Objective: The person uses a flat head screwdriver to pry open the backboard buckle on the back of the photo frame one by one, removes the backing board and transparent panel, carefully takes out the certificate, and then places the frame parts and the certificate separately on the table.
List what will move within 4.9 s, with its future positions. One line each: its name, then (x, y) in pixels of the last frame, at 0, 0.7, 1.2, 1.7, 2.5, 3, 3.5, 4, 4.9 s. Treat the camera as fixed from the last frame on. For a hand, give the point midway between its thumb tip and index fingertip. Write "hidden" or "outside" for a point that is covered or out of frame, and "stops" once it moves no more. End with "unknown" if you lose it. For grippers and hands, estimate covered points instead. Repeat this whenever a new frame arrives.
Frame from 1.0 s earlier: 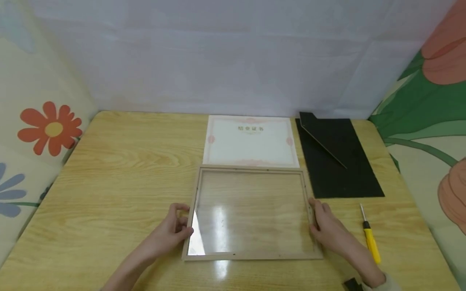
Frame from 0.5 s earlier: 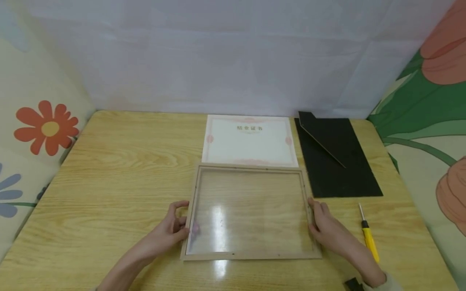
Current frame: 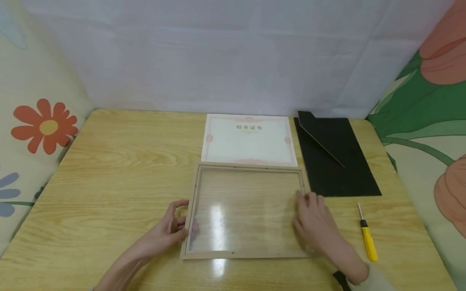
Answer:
left hand: (175, 214) (176, 215) (176, 216) (177, 217) (177, 221) (179, 208) (181, 206) unknown
right hand: (274, 205) (186, 237) (179, 236) (181, 240) (181, 243) stops

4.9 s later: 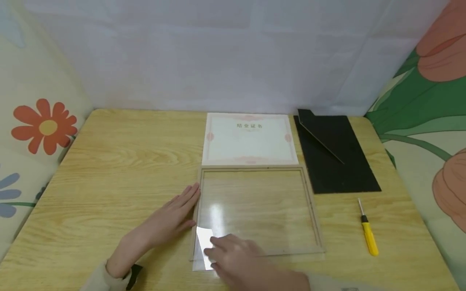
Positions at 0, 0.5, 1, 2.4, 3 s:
transparent panel: (256, 214) (256, 216) (256, 216) (262, 171) (232, 153)

